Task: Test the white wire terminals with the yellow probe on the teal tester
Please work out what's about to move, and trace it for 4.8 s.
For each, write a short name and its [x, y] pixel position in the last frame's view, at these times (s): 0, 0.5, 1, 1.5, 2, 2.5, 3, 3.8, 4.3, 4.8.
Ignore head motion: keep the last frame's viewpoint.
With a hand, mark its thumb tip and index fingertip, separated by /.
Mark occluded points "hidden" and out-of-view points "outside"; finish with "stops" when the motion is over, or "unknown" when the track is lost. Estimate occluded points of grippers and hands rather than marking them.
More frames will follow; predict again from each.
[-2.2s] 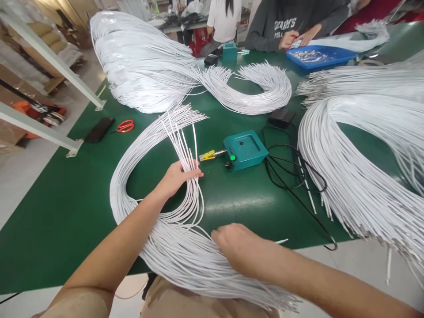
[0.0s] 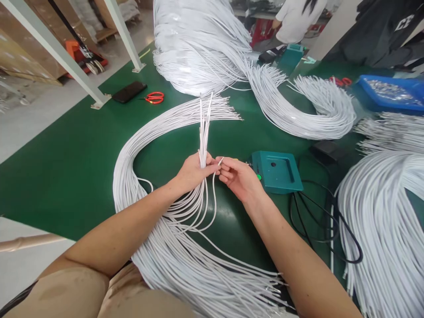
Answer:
single white wire: [215, 203] [216, 204] [216, 201] [217, 201] [217, 201] [218, 202] [216, 201] [229, 228] stops
single white wire: hidden hidden hidden hidden hidden hidden hidden [208, 199] [217, 202] [218, 198]
left hand: [220, 166]/[208, 166] [222, 170]/[207, 169] [222, 166]/[220, 152] [218, 165]/[218, 155] [218, 164]/[218, 157] [218, 167]/[221, 161] [218, 165]/[217, 155] [221, 166]/[225, 162] unknown
right hand: [222, 158]/[219, 160] [224, 153]/[221, 166] [222, 157]/[219, 161] [232, 162]/[230, 159] [239, 165]/[234, 164] [237, 162]/[237, 163] [232, 165]/[232, 164] [214, 171]/[217, 183] [221, 170]/[223, 170] [226, 164]/[224, 165]

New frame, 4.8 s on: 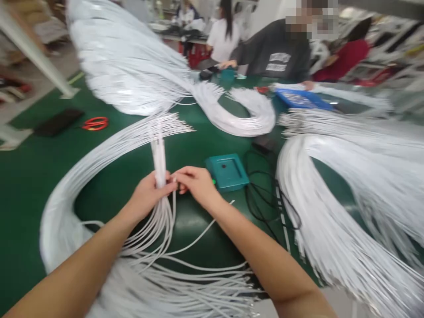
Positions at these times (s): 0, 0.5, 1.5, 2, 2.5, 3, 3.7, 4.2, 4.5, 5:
bunch of white wires: [160, 184] [159, 189] [158, 186] [162, 182] [166, 181] [155, 179] [156, 181] [149, 178] [152, 182] [156, 185]
single white wire: [174, 212] [153, 218] [157, 215] [160, 214] [161, 210] [151, 212] [162, 229] stops
left hand: [176, 184]/[168, 181] [177, 186]/[168, 182] [171, 182]/[176, 171] [172, 180]/[173, 169] [174, 181]/[176, 176] [168, 177]/[168, 165] [166, 183]/[168, 169] [156, 173]/[158, 165] [168, 179]/[161, 175] [173, 184]/[164, 178]
right hand: [172, 177]/[173, 178] [169, 167]/[174, 181] [174, 176]/[174, 182] [192, 173]/[190, 175] [192, 166]/[194, 162] [170, 190]/[170, 193] [169, 204]/[174, 213] [168, 204]/[174, 209] [169, 184]/[174, 193] [168, 174]/[171, 178]

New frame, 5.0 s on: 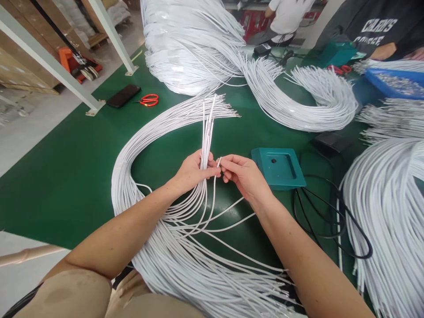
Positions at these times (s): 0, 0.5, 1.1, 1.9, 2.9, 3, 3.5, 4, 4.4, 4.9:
bunch of white wires: [203, 168] [206, 172] [205, 170] [204, 167] [201, 164] [203, 165] [208, 169] [198, 160] [205, 166] [205, 167]
single white wire: [214, 196] [218, 199] [215, 196] [212, 196] [213, 182] [216, 182] [227, 220] stops
single white wire: hidden hidden hidden hidden hidden hidden [208, 192] [213, 188] [215, 195] [216, 195]
left hand: [221, 171]/[211, 163] [225, 176]/[213, 166] [220, 169]/[221, 154] [217, 167]/[216, 156] [216, 164]/[214, 149] [217, 165]/[215, 149] [218, 173]/[223, 158] [209, 154]/[206, 149] [222, 168]/[213, 159] [223, 167]/[214, 162]
right hand: [220, 160]/[220, 165] [221, 154]/[229, 171] [222, 161]/[220, 164] [240, 163]/[234, 165] [203, 199]/[207, 203] [205, 203]/[210, 209] [208, 178]/[214, 188] [215, 191]/[216, 194] [223, 157]/[223, 159] [226, 155]/[229, 166]

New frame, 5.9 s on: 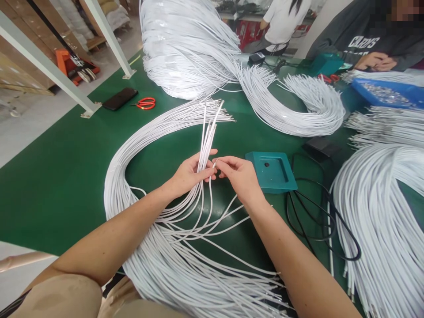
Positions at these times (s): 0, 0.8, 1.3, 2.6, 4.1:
bunch of white wires: [201, 170] [200, 170] [201, 170] [191, 160] [201, 174]
left hand: [216, 170]/[216, 153] [213, 170]/[211, 160] [213, 172]/[212, 162] [201, 157]/[198, 147] [219, 177]/[209, 168]
right hand: [216, 161]/[214, 163] [235, 165]/[229, 169] [233, 163]/[231, 165] [209, 198]/[212, 203] [216, 159]/[222, 173]

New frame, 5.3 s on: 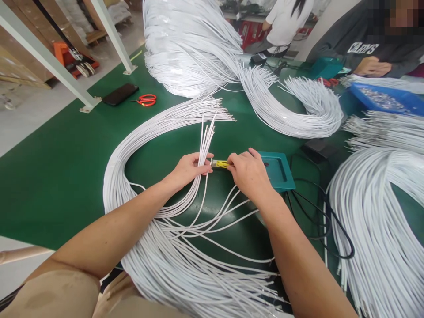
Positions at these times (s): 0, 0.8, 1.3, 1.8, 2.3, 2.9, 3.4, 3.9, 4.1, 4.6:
single white wire: [204, 194] [203, 196] [206, 185] hidden hidden hidden hidden hidden hidden hidden
single white wire: hidden hidden hidden [208, 184] [224, 207] [215, 205] [215, 204] [214, 205] [213, 201] [213, 200]
left hand: [213, 167]/[213, 157] [212, 169]/[212, 159] [212, 165]/[212, 153] [216, 170]/[215, 163] [221, 176]/[210, 171] [219, 173]/[207, 167] [218, 172]/[207, 167] [216, 170]/[218, 159] [214, 168]/[213, 156] [212, 170]/[212, 159]
right hand: [232, 164]/[230, 165] [244, 156]/[243, 148] [198, 206]/[203, 208] [211, 202]/[212, 211] [217, 168]/[219, 173] [219, 161]/[226, 172] [220, 157]/[218, 166] [221, 163]/[216, 169] [224, 162]/[223, 163] [233, 163]/[229, 166]

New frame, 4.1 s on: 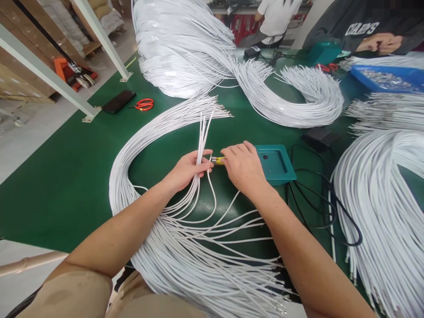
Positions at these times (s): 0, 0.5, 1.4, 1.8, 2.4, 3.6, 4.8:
single white wire: [215, 198] [215, 197] [210, 182] hidden hidden hidden hidden
single white wire: hidden hidden hidden [203, 191] [209, 195] stops
left hand: [213, 165]/[212, 154] [213, 167]/[212, 156] [212, 166]/[211, 159] [211, 165]/[213, 159] [214, 167]/[205, 161] [215, 167]/[206, 162] [213, 166]/[212, 156]
right hand: [223, 159]/[222, 160] [233, 159]/[229, 162] [206, 204]/[210, 208] [198, 216]/[206, 220] [216, 157]/[215, 159] [217, 152]/[214, 162] [230, 162]/[228, 164]

